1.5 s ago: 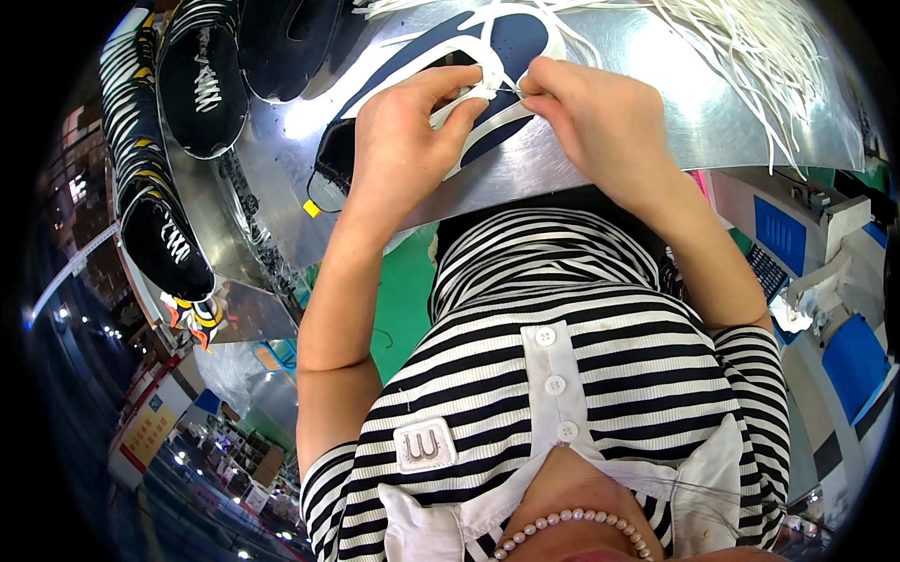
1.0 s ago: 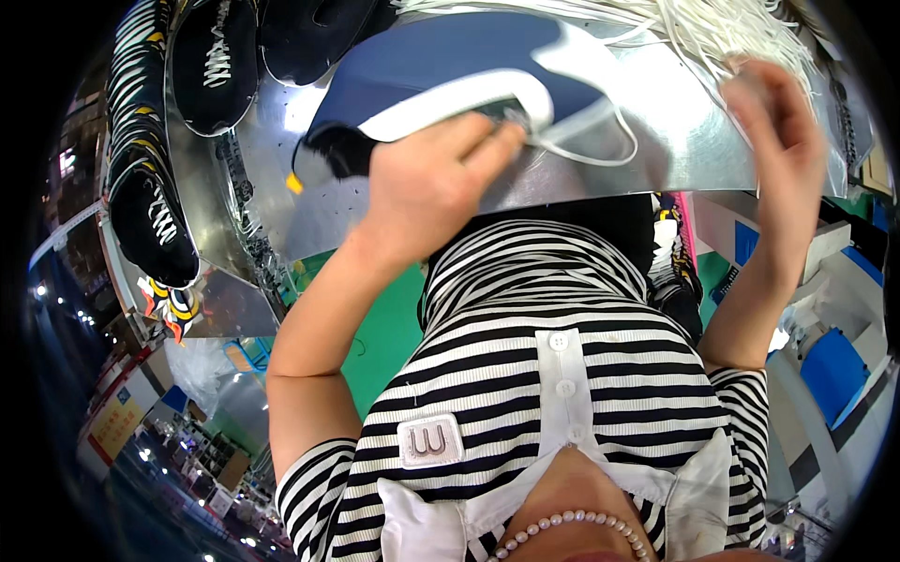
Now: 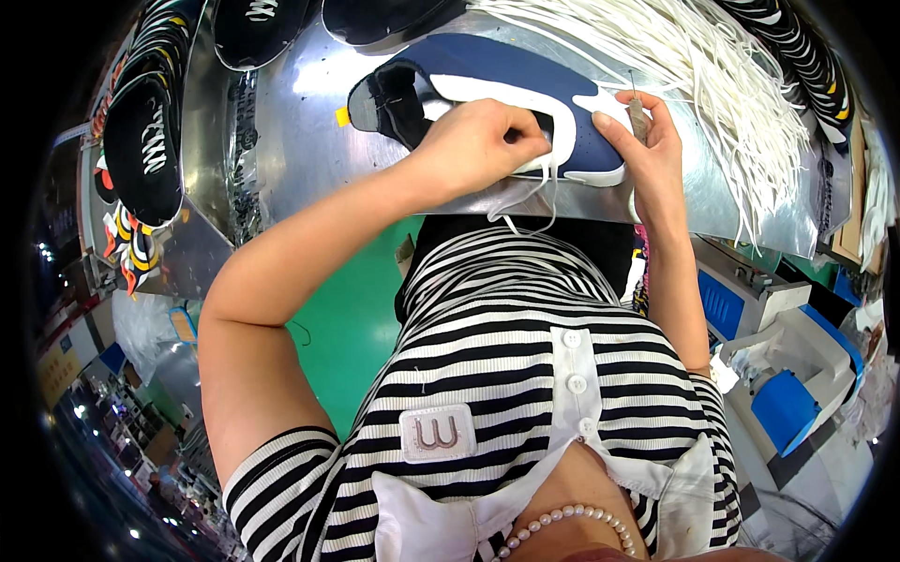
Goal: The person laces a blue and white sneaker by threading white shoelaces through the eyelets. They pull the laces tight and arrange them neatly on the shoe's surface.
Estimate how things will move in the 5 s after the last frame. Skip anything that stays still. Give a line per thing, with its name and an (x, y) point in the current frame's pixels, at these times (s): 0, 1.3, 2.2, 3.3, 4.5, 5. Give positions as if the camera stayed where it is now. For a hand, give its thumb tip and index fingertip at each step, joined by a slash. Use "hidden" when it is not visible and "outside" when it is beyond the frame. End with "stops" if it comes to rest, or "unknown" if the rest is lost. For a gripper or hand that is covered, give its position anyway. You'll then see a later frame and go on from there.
blue and white sneaker upper: (492, 110) (579, 95) (537, 106) (553, 99) (545, 113) (546, 116)
white shoelace: (541, 185) (609, 114) (582, 151) (599, 138) (585, 112) (575, 110)
lacing awl with gray handle: (638, 117) (718, 158) (619, 122) (620, 91) (593, 162) (591, 148)
left hand: (540, 146)/(529, 151) (586, 52)/(585, 45) (575, 109)/(556, 101) (582, 112)/(576, 102) (554, 140)/(535, 113) (562, 154)/(553, 135)
right hand: (597, 119)/(616, 101) (688, 130)/(689, 116) (595, 122)/(609, 105) (619, 84)/(611, 75) (595, 167)/(599, 157) (569, 149)/(583, 142)

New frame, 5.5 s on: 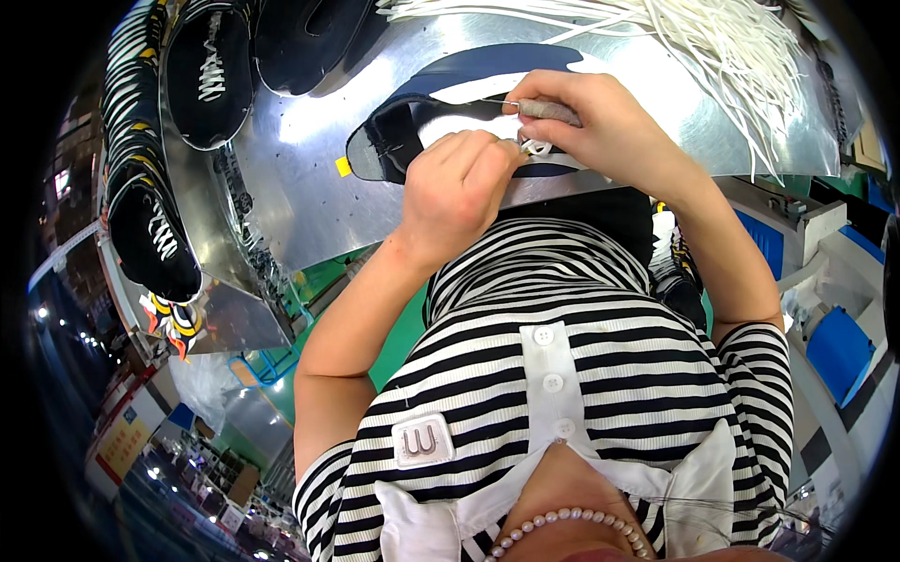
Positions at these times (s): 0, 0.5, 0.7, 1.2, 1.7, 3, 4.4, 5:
blue and white sneaker upper: (478, 115) (468, 131) (461, 132) (463, 127) (465, 118) (479, 69) (475, 92) (476, 105)
white shoelace: (534, 145) (527, 124) (524, 122) (520, 127) (506, 131) (531, 88) (534, 74) (527, 89)
lacing awl with gray handle: (541, 110) (536, 72) (536, 69) (545, 107) hidden (571, 105) (572, 128) hidden
left hand: (518, 161)/(509, 156) (510, 123)/(456, 88) (502, 110)/(454, 88) (485, 112)/(454, 95) (484, 124)/(465, 83) (522, 110)/(506, 90) (522, 114)/(493, 94) (519, 135)/(506, 120)
right hand: (523, 123)/(513, 109) (505, 90)/(502, 86) (504, 88)/(504, 86) (536, 113)/(545, 101) (507, 104)/(520, 93) (534, 115)/(537, 112) (566, 132)/(576, 127) (522, 115)/(535, 115)

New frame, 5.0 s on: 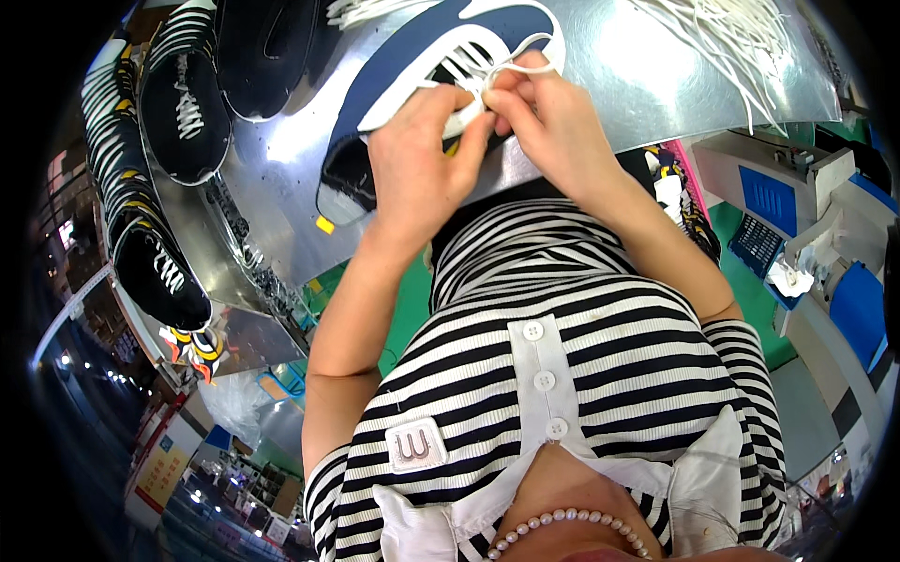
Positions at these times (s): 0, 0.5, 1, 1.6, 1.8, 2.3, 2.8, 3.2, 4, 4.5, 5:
blue and white sneaker upper: (439, 96) (423, 122) (431, 110) (401, 137) (398, 137) (397, 133) (405, 133) (412, 114) (429, 85) (426, 106) (420, 113)
white shoelace: (489, 70) (482, 126) (493, 95) (464, 113) (471, 117) (470, 114) (470, 114) (470, 114) (462, 84) (477, 82) (463, 82)
lacing awl with gray handle: hidden hidden hidden (477, 54) (468, 51) (487, 84) (521, 56) (563, 41) (503, 151) (522, 118) (503, 80)
left hand: (487, 119)/(470, 106) (459, 134)/(462, 127) (481, 140)/(475, 128) (399, 91)/(388, 78) (440, 95)/(397, 81) (445, 105)/(405, 83) (440, 114)/(404, 86) (444, 119)/(405, 73) (441, 58)/(415, 43) (455, 138)/(433, 116) (475, 125)/(444, 115)
right hand: (488, 97)/(504, 96) (501, 103)/(486, 84) unknown

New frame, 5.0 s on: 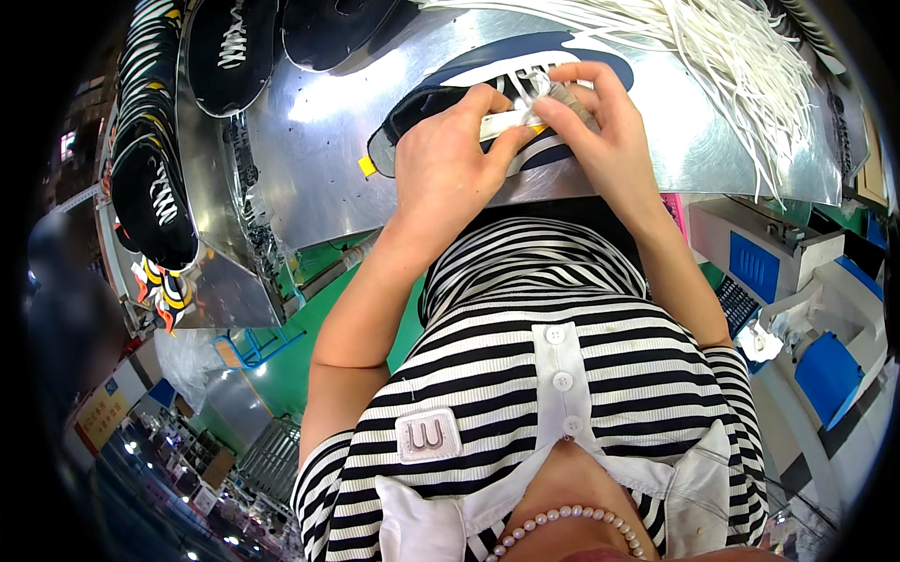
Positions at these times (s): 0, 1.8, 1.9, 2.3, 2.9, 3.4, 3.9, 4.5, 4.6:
blue and white sneaker upper: (495, 105) (210, 107) (221, 94) (234, 24) (228, 30) stops
white shoelace: (532, 91) hidden hidden (237, 22) stops
lacing awl with gray handle: (567, 100) (515, 55) (516, 53) (513, 83) (653, 38) (597, 111) (526, 80) (544, 88) (544, 89)
blue and white sneaker upper: (342, 25) (342, 25) (342, 25) (342, 25) (257, 18) (407, 52) (450, 62) (443, 84) (444, 83)
white shoelace: hidden (570, 33) (576, 35) (589, 46) (536, 76) (543, 161) (498, 121) (517, 146) (518, 146)
left hand: (527, 133)/(499, 116) (242, 63)/(243, 59) (253, 31)/(239, 44) outside (258, 56)/(245, 64) (402, 58)/(382, 44) (442, 17)/(497, 40) (484, 70)/(508, 92) (486, 72)/(507, 91)
right hand: (538, 101)/(549, 89) (517, 67)/(508, 43) (511, 64)/(504, 39) (510, 93)/(516, 84) (593, 115)/(578, 68) (555, 103)/(545, 105) (492, 79)/(486, 83) (507, 95)/(506, 106) (506, 96)/(507, 108)

